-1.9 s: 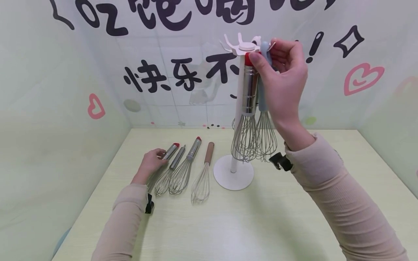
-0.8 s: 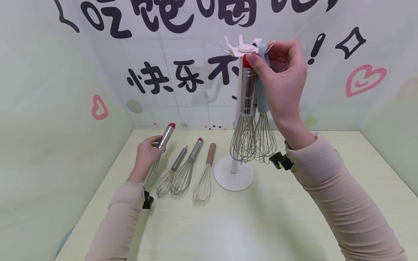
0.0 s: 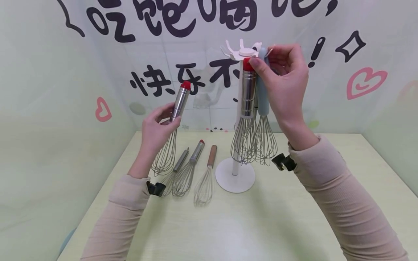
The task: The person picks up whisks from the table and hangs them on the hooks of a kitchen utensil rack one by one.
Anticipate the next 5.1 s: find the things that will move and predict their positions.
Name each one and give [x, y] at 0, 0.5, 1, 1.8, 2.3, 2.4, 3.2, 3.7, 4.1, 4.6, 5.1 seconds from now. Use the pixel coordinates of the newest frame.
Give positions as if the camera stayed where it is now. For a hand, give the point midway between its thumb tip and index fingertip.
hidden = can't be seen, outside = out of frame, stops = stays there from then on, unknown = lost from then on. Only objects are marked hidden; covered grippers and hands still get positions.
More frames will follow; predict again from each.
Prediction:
large steel whisk with red cap: [172, 126] [185, 117] [195, 112] [201, 109] [197, 105] [195, 105] [214, 111] [223, 112] [224, 113] [229, 113] [237, 113]
left hand: [172, 111] [183, 100] [194, 95] [202, 93] [200, 91] [200, 92] [214, 98] [220, 99] [221, 101] [216, 103] [207, 112]

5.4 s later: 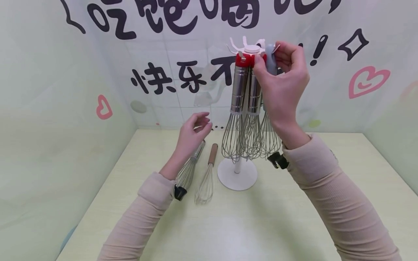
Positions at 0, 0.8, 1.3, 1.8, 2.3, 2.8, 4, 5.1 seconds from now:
left hand: [205, 119] [209, 136] [209, 140] [209, 142] [210, 147] [208, 153] [207, 156] [208, 148]
right hand: [260, 50] [262, 50] [267, 49] [272, 48] stops

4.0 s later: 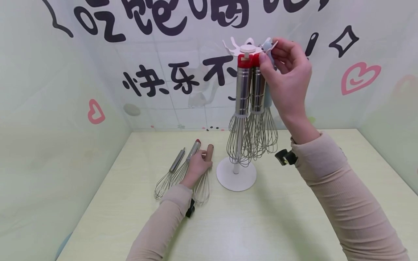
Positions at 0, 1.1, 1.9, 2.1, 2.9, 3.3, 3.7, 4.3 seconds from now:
whisk with wooden handle: [206, 173] [206, 167] [204, 147] [203, 143] [202, 125] [203, 117] [206, 110] [209, 102]
left hand: [203, 157] [203, 149] [201, 129] [200, 125] [200, 107] [201, 97] [204, 89] [207, 81]

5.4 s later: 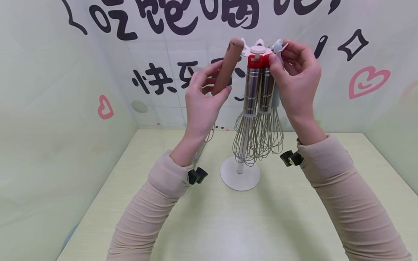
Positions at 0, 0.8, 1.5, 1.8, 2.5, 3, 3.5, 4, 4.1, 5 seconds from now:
whisk with wooden handle: [217, 94] [220, 98] [224, 101] [227, 100] stops
left hand: [220, 75] [225, 79] [223, 83] [211, 83] [183, 89] [176, 102] [175, 118] [178, 131] [179, 133] [187, 145]

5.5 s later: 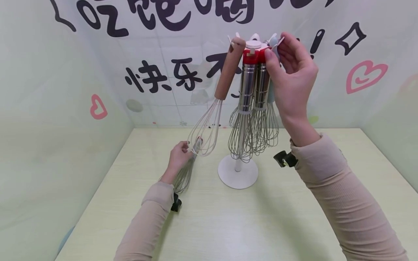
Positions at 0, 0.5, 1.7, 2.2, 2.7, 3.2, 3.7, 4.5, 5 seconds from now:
smaller steel whisk with red loop: [189, 163] [189, 163] [189, 162] [188, 163] [186, 162] [185, 161] [182, 156] [183, 151] [185, 148]
left hand: [186, 147] [186, 149] [187, 153] [186, 153] [184, 153] [182, 151] [180, 144] [182, 139] [183, 136]
right hand: [268, 43] [268, 43] [272, 42] [274, 42] [276, 41] [278, 40] stops

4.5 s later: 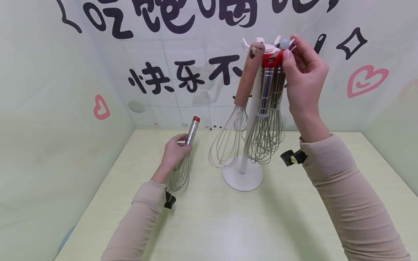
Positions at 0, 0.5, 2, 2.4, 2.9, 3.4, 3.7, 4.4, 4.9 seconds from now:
smaller steel whisk with red loop: [185, 152] [187, 149] [190, 127] [193, 120] [200, 110] [207, 102] [210, 99] [217, 98] [218, 96]
left hand: [184, 140] [185, 137] [186, 115] [189, 108] [195, 99] [203, 90] [207, 88] [215, 88] [217, 86]
right hand: [282, 43] [283, 44] [274, 48] [276, 47] [280, 46] stops

